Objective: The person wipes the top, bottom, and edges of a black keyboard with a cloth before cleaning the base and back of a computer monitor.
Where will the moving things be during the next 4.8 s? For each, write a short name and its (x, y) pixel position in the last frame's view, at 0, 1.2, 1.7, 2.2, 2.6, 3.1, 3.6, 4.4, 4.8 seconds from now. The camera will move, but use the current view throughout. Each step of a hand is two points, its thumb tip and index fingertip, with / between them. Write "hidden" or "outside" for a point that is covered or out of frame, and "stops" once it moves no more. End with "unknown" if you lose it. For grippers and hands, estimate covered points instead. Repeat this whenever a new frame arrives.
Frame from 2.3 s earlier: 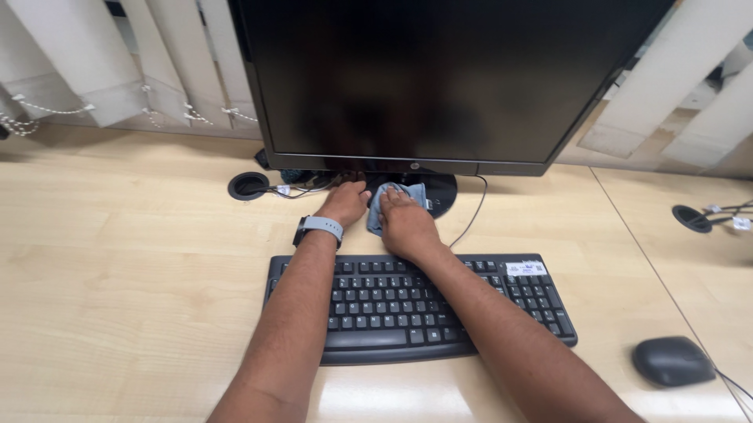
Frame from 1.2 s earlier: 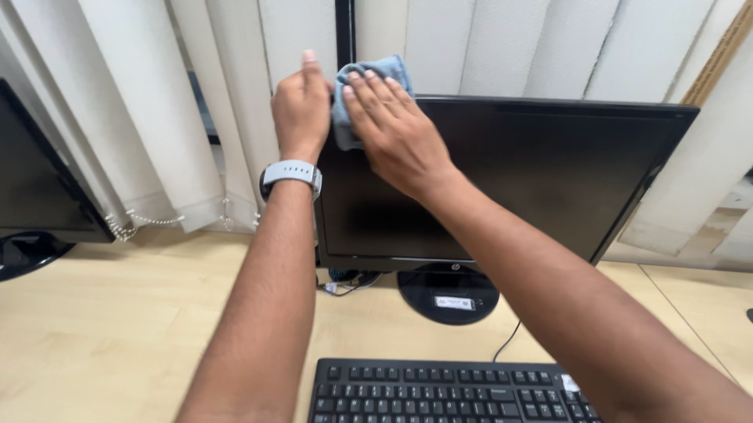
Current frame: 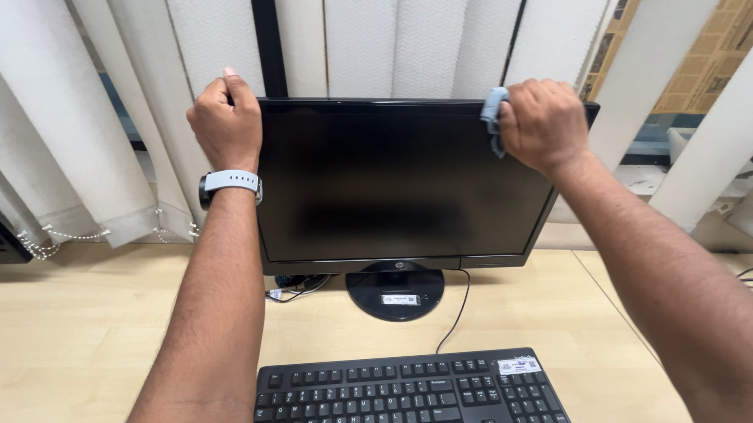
light blue cloth: (497, 115) (457, 113) (376, 112) (302, 119) (290, 119) (336, 116) (384, 112) (392, 122) (307, 117)
left hand: (227, 71)/(242, 111) (230, 84)/(240, 115) (233, 91)/(237, 122) (228, 90)/(233, 121) (235, 82)/(242, 111) (253, 74)/(246, 93) (373, 89)/(348, 107) (421, 91)/(388, 105) (314, 77)/(282, 112)
right hand: (502, 98)/(515, 105) (477, 106)/(477, 103) (394, 98)/(398, 105) (305, 101)/(327, 116) (288, 100)/(313, 120) (341, 111)/(350, 97) (460, 87)/(462, 93) (489, 98)/(493, 114) (489, 92)/(501, 123)

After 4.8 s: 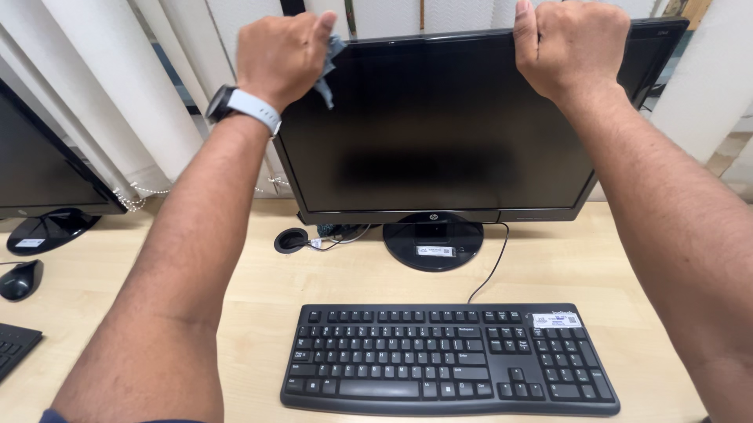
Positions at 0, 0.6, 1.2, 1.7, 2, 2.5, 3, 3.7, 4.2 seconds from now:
light blue cloth: (328, 61) (274, 49) (259, 51) (255, 53) (276, 117) (316, 211) (287, 129) (316, 201) (405, 208)
left hand: (331, 14)/(304, 58) (236, 8)/(256, 57) (214, 18)/(247, 62) (204, 23)/(252, 53) (231, 93)/(269, 111) (276, 194)/(307, 210) (243, 113)/(284, 139) (301, 196)/(305, 201) (434, 210)/(411, 205)
right hand: (534, 10)/(550, 49) (535, 7)/(550, 53) outside/(547, 55) outside/(548, 54) outside/(543, 49) (547, 5)/(552, 49) (540, 14)/(549, 56) (542, 15)/(549, 50) (531, 10)/(545, 47)

